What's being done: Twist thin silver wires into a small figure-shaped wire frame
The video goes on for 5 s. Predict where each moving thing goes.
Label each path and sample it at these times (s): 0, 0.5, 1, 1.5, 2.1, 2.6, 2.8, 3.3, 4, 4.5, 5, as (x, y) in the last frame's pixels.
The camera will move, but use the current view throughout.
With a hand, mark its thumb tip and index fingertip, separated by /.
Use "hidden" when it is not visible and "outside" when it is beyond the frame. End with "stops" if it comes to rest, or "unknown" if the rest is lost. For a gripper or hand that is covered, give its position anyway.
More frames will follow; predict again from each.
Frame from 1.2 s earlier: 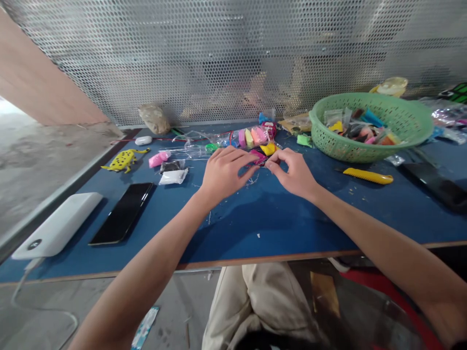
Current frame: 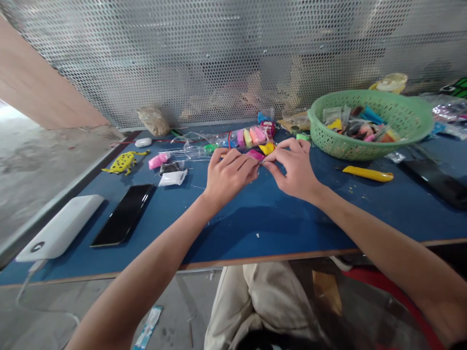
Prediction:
twisted silver wire frame: (260, 165) (260, 165) (260, 166) (257, 168) (259, 171) (259, 171) stops
left hand: (255, 168)/(259, 166) (256, 161)/(255, 164) (256, 163)/(250, 172) (256, 165)/(252, 172) (257, 167)/(261, 168) (259, 166)/(259, 174) (259, 166)/(257, 175) (259, 169)/(261, 172) (261, 171)/(261, 179) (257, 170)/(259, 165) (258, 174)/(261, 169)

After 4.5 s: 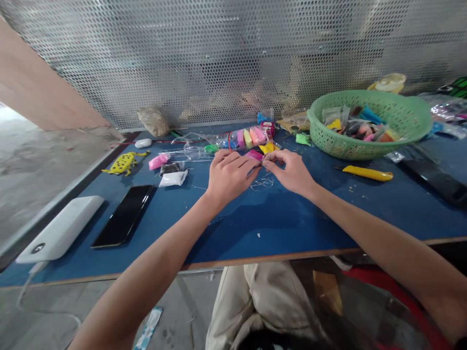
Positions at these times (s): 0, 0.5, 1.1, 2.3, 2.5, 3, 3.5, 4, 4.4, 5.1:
twisted silver wire frame: (262, 173) (262, 175) (262, 169) (262, 169) (262, 170) (262, 170) (260, 165) (258, 165) (257, 166) (253, 167)
left hand: (257, 170)/(260, 165) (258, 174)/(262, 169) (257, 164)/(259, 162) (257, 165)/(260, 164) (257, 163)/(258, 164) (258, 162)/(259, 170) (256, 159)/(257, 164) (248, 156)/(250, 160) (248, 156)/(250, 160) (249, 158)/(253, 156)
right hand: (263, 163)/(265, 167) (264, 164)/(263, 166) (265, 161)/(263, 162) (265, 160)/(262, 162) (266, 160)/(261, 162) (265, 159)/(261, 163) (268, 155)/(263, 149) (270, 152)/(262, 162) (269, 170)/(261, 166) (261, 179)/(257, 173)

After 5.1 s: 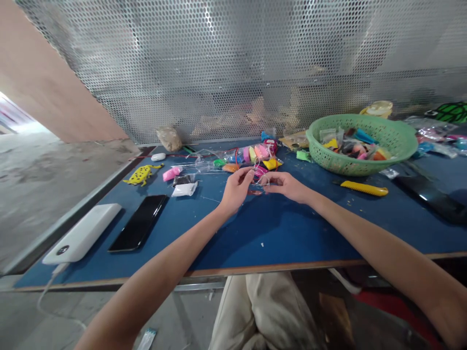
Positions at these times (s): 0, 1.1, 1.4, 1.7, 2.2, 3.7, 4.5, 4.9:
twisted silver wire frame: (258, 180) (262, 180) (261, 176) (262, 173) (262, 171) (272, 178) (263, 181) (265, 182)
left hand: (255, 172)/(258, 170) (257, 173)/(261, 175) (255, 172)/(258, 173) (254, 172)/(257, 171) (258, 176)/(256, 167) (271, 196)/(268, 170) (258, 179)/(262, 176) (269, 196)/(263, 166)
right hand: (265, 191)/(262, 186) (270, 177)/(262, 177) (269, 185)/(262, 172) (270, 180)/(265, 169) (270, 174)/(265, 160) (274, 168)/(277, 181) (268, 179)/(268, 180) (272, 175)/(270, 176)

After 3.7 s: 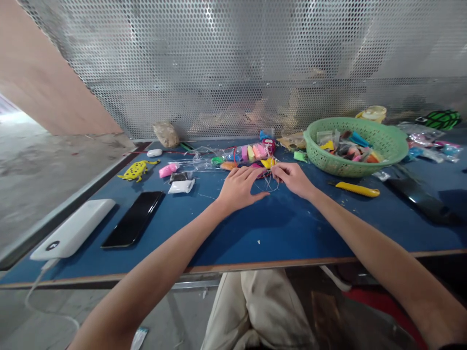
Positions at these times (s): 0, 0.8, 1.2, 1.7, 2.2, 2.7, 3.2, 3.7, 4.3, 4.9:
twisted silver wire frame: (270, 177) (261, 180) (262, 181) (263, 177) (265, 180) (261, 180) (258, 178) (258, 179) (260, 178) (262, 173)
left hand: (269, 194)/(266, 169) (256, 178)/(260, 175) (266, 195)/(261, 165) (271, 192)/(259, 164) (267, 195)/(268, 172) (263, 195)/(266, 172) (260, 193)/(261, 170) (257, 195)/(259, 166) (247, 181)/(257, 171) (260, 184)/(259, 177)
right hand: (272, 168)/(275, 180) (266, 179)/(266, 179) (270, 174)/(268, 175) (271, 174)/(267, 174) (271, 174)/(267, 173) (271, 174)/(267, 172) (265, 177)/(268, 180) (268, 174)/(268, 178) (270, 175)/(272, 179) (273, 172)/(274, 176)

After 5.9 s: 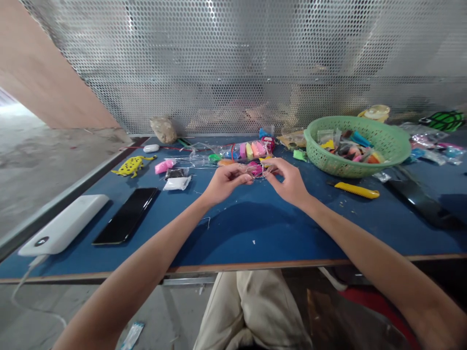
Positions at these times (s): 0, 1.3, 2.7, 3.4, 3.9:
left hand: (250, 178)/(250, 176) (246, 168)/(249, 171) (246, 167)/(249, 167) stops
right hand: (267, 174)/(261, 164) (263, 183)/(267, 165) (258, 187)/(254, 186) (257, 181)/(255, 180) (261, 179)/(253, 174)

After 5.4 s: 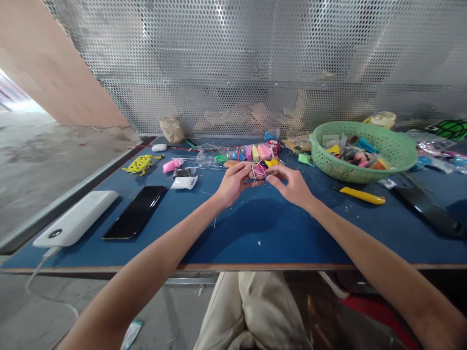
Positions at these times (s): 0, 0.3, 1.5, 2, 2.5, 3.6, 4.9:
twisted silver wire frame: (258, 172) (260, 172) (259, 175) (263, 183) (263, 187) (261, 172) (261, 184)
left hand: (253, 167)/(256, 167) (255, 171)/(255, 160) (259, 186)/(262, 163) (258, 194)/(267, 174) (258, 199)/(267, 179) (252, 175)/(256, 171) (257, 176)/(259, 179)
right hand: (268, 178)/(267, 174) (270, 174)/(268, 178) (267, 177)/(265, 181) (275, 173)/(269, 173) (271, 177)/(270, 183) (270, 178)/(270, 174) (269, 184)/(266, 183)

